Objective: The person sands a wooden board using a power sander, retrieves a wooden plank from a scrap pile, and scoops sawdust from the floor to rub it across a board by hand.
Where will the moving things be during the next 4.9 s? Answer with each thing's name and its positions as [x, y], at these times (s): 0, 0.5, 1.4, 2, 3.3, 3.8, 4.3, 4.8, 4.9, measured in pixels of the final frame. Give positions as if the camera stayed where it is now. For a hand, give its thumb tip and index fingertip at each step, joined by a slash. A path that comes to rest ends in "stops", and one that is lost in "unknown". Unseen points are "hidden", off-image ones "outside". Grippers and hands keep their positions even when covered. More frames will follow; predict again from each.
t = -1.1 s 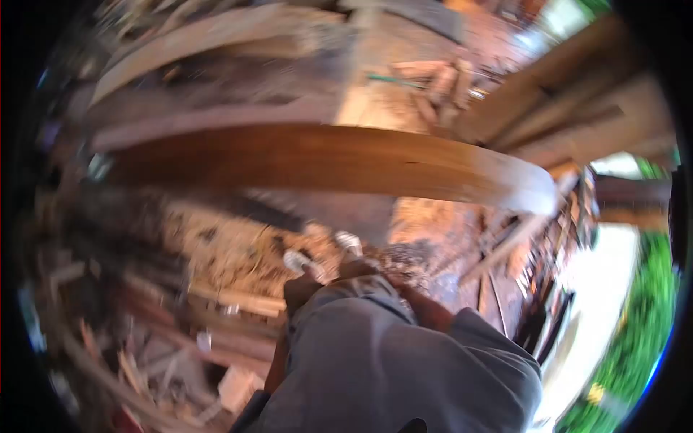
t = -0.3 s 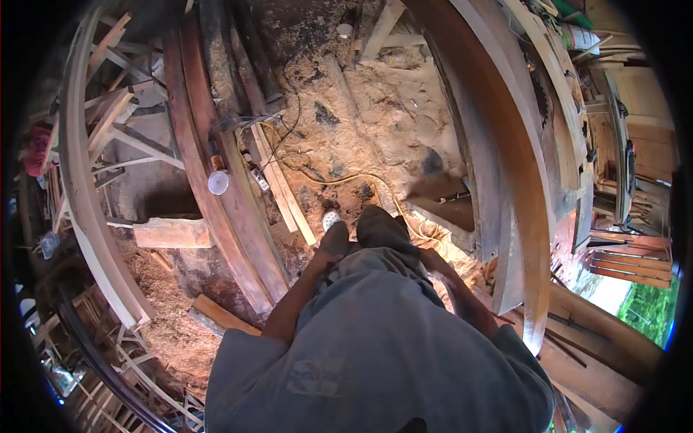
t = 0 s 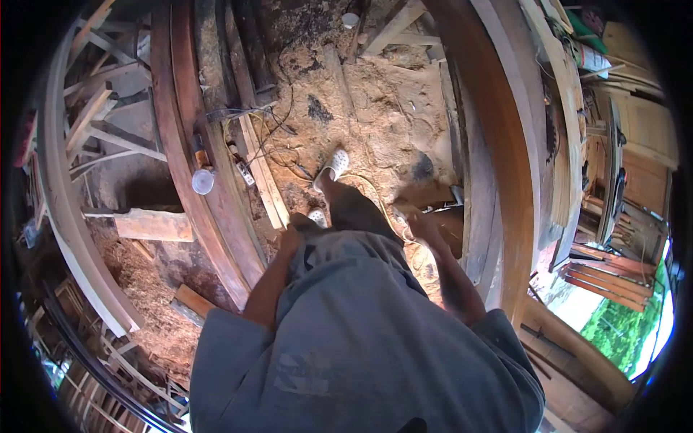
heap of tan sawdust: hidden hidden [390, 116] [380, 110] [538, 206] [527, 235] [523, 243] [534, 207] [532, 172]
left hand: [302, 234]/[289, 222] [343, 141]/[336, 129] [384, 126]/[391, 115] [377, 105]/[380, 106] [546, 170]/[538, 167] [530, 208]/[539, 193] [531, 204]/[540, 190] [525, 200]/[536, 189] [518, 147]/[531, 134]
right hand: [407, 225]/[406, 224] [418, 146]/[421, 155] [444, 138]/[451, 139] [393, 109]/[389, 106] [552, 237]/[553, 225] [528, 238]/[540, 231] [513, 320]/[520, 319] [528, 232]/[537, 232] [523, 194]/[537, 199]

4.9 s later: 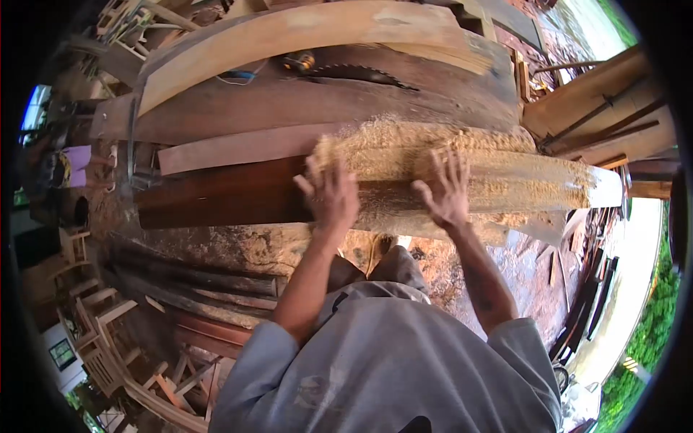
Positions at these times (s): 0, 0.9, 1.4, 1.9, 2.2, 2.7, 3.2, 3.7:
heap of tan sawdust: [390, 157] [340, 178] [469, 163] [495, 172] [516, 172] [434, 155] [291, 142] [177, 167]
left hand: [352, 177]/[336, 151] [340, 205]/[321, 174] [255, 211]/[258, 212] [257, 191]/[245, 178] [307, 156]/[280, 148] [369, 142]/[341, 125] [238, 149]/[216, 140] [174, 195]/[182, 207]
right hand: [415, 183]/[432, 150] [440, 165]/[454, 145] [480, 176]/[489, 150] [597, 180]/[599, 176] [587, 172]/[588, 165] [524, 179]/[525, 162] [352, 148]/[372, 108] [192, 181]/[186, 158]

